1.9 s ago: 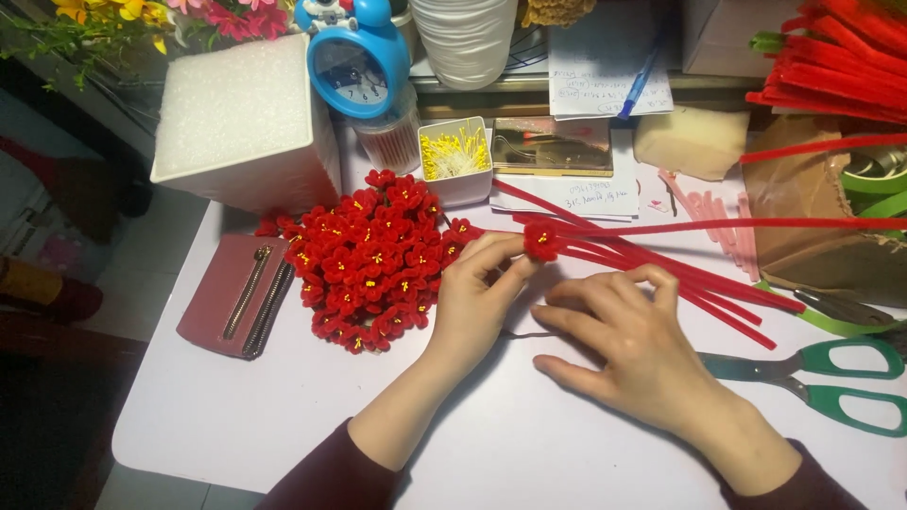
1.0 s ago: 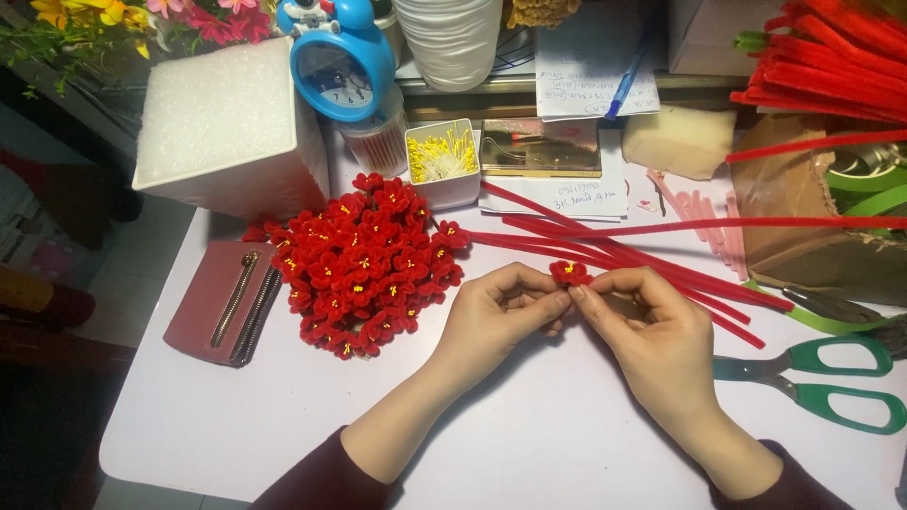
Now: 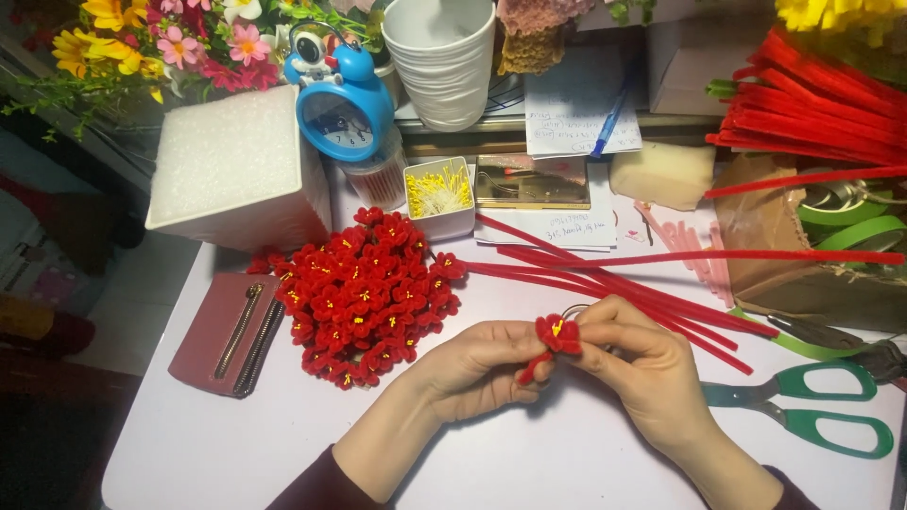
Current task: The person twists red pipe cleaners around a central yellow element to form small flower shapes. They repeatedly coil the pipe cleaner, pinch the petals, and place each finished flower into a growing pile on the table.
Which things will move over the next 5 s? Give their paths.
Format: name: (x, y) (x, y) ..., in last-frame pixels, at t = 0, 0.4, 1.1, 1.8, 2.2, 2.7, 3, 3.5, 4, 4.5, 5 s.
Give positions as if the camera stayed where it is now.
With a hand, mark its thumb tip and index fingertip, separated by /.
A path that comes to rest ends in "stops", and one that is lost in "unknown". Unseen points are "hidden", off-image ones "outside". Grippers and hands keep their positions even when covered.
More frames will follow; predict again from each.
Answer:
red pipe-cleaner flower: (557, 334) (569, 310) (572, 310) (573, 313) (557, 332) (546, 313) (561, 307) (540, 293) (348, 211) (557, 302) (567, 311)
left hand: (544, 348)/(556, 353) (558, 328)/(547, 323) (556, 331)/(567, 318) (570, 343)/(563, 325) (564, 361)/(555, 335) (553, 334)/(565, 319) (555, 323)/(566, 314) (530, 307)/(542, 306) (361, 230)/(371, 205) (546, 316)/(555, 316) (555, 325)/(564, 325)
right hand: (572, 354)/(562, 338) (576, 330)/(575, 332) (585, 334)/(587, 322) (585, 332)/(591, 324) (575, 353)/(584, 348) (572, 340)/(569, 339) (576, 333)/(570, 329) (601, 306)/(580, 307) (603, 298)/(603, 349) (573, 350)/(561, 297) (580, 339)/(573, 327)

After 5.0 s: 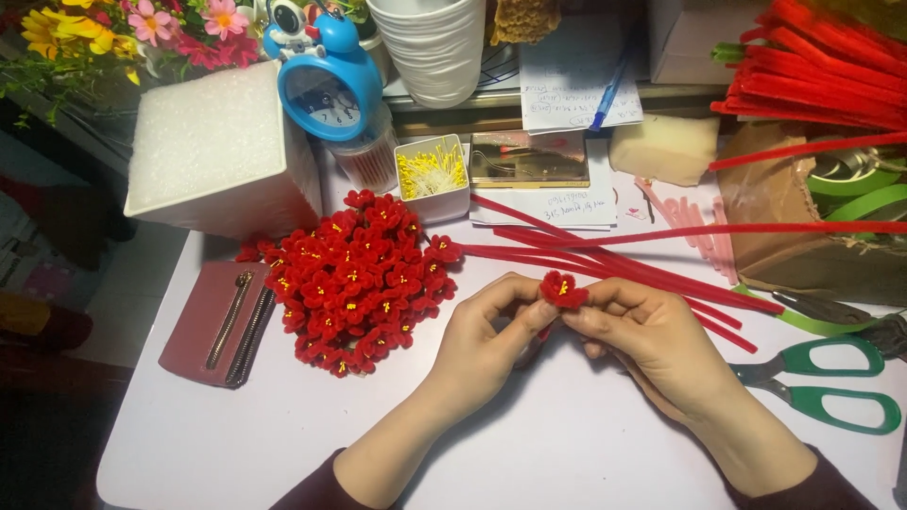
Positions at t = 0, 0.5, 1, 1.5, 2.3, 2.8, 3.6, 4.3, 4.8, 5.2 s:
red pipe-cleaner flower: (563, 290) (566, 292) (571, 294) (550, 312) (550, 299) (569, 305) (554, 299) (553, 296) (559, 290) (556, 299)
left hand: (550, 305)/(559, 305) (551, 309)/(558, 305) (557, 316)/(560, 291) (556, 337)/(555, 318) (554, 326)/(558, 303) (572, 337)/(565, 313) (562, 325)/(557, 308) (559, 327)/(550, 313) stops
right hand: (576, 319)/(569, 307) (573, 322)/(563, 313) (577, 319)/(565, 306) (569, 337)/(557, 328) (569, 330)/(560, 318) (571, 337)/(569, 313) (567, 330)/(564, 329) (569, 329)/(563, 322) (565, 327)/(559, 326) (563, 340)/(551, 338)

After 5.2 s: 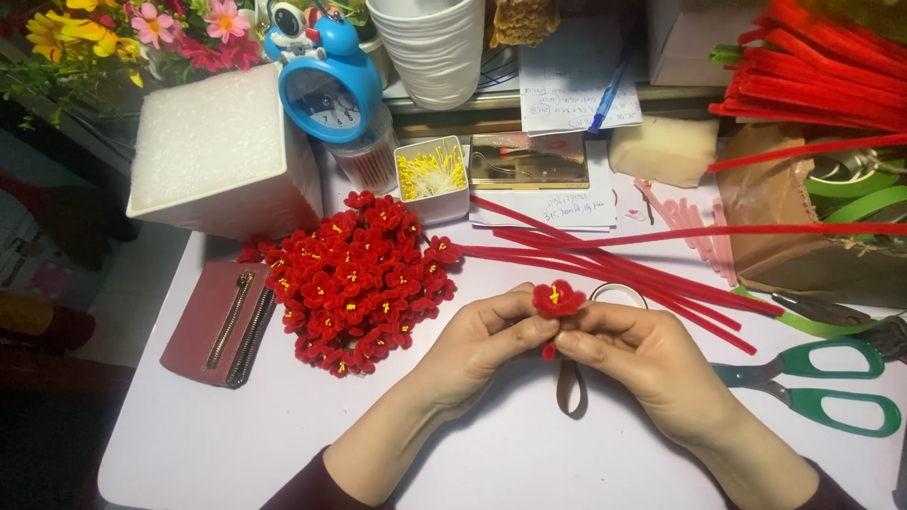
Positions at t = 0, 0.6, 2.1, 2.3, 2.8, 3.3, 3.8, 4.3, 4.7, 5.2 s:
red pipe-cleaner flower: (557, 299) (559, 294) (598, 301) (599, 306) (598, 303) (581, 284) (583, 284) (486, 216) (502, 225) (533, 243)
left hand: (555, 325)/(572, 312) (551, 316)/(558, 331) (571, 358)/(540, 316) (572, 356)/(542, 316) (579, 363)/(551, 319) (551, 328)/(535, 306) (555, 328)/(542, 317) (490, 265)/(456, 270) (502, 269)/(469, 271) (528, 293)/(491, 287)
right hand: (564, 340)/(551, 338) (562, 341)/(546, 330) (579, 325)/(564, 311) (574, 333)/(570, 323) (571, 332)/(572, 321) (564, 330)/(550, 313) (570, 328)/(581, 344) (544, 347)/(528, 317) (524, 401)/(529, 332) (563, 316)/(567, 303)

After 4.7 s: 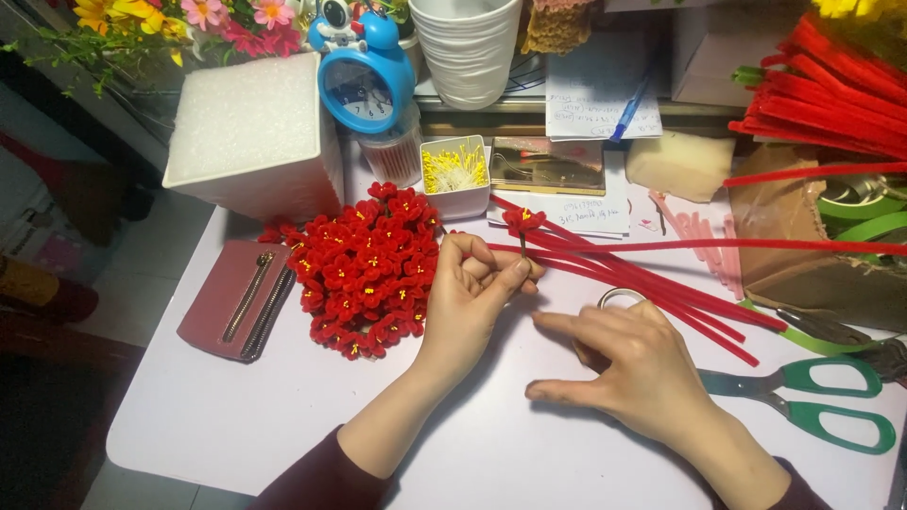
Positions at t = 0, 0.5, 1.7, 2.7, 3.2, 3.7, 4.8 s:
red pipe-cleaner flower: (523, 222) (552, 241) (613, 298) (487, 247) (422, 220) hidden hidden
left hand: (520, 265)/(488, 265) (544, 289)/(508, 282) (578, 338)/(546, 311) (501, 276)/(514, 260) (432, 224)/(428, 197) (438, 234)/(440, 207) (590, 255)/(593, 225)
right hand: (532, 395)/(540, 329) (575, 315)/(578, 303) (583, 340)/(595, 303) (568, 344)/(575, 305) (554, 353)/(560, 322) (551, 358)/(554, 332) (586, 319)/(582, 332)

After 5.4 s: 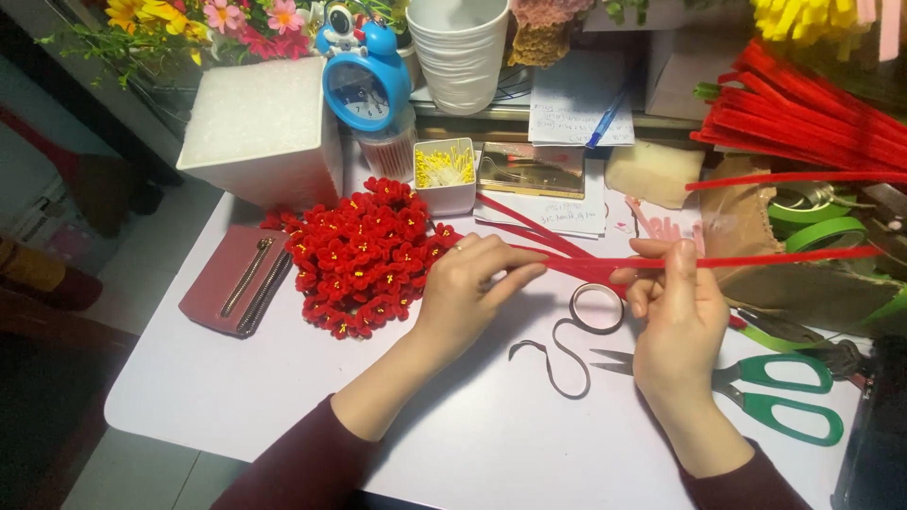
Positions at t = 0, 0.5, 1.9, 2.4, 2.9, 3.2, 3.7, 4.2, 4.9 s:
red pipe cleaner: (701, 262) (664, 278) (594, 355) (595, 356) (530, 385) (524, 396) (519, 362) (595, 348) (469, 243)
left hand: (541, 270)/(542, 262) (535, 287)/(540, 271) (539, 296)/(546, 285) (537, 295)/(542, 290) (539, 356)/(532, 364) (539, 368)/(557, 372) (541, 300)/(540, 295) (528, 284)/(531, 279) (534, 301)/(539, 294)
right hand: (690, 246)/(642, 243) (580, 285)/(566, 282) (552, 302)/(568, 300) (556, 302)/(571, 290) (556, 346)/(544, 326) (552, 357)/(560, 353) (559, 297)/(562, 278) (549, 315)/(546, 302) (561, 299)/(548, 283)

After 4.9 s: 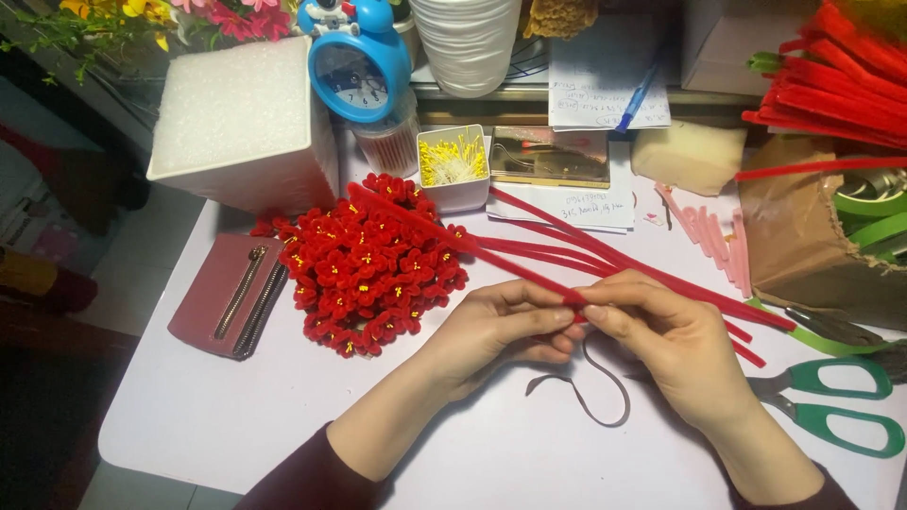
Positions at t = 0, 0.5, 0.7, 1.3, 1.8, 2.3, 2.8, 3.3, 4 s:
red pipe cleaner: (489, 256) (523, 393) (503, 390) (509, 372) (512, 366) (511, 365) (584, 307) (547, 340) (566, 373)
left hand: (565, 319)/(568, 308) (571, 334)/(573, 319) (579, 321)/(578, 312) (571, 317)/(574, 316) (576, 324)/(571, 314) (569, 315)/(572, 313) (577, 316)/(579, 312) (575, 315)/(576, 306) (572, 307)/(577, 290)
right hand: (595, 315)/(579, 295) (587, 328)/(594, 287) (595, 313)/(601, 273) (586, 321)/(586, 311) (587, 316)/(606, 327) (591, 319)/(581, 312) (594, 321)/(600, 322) (591, 320)/(592, 317) (567, 333)/(583, 303)

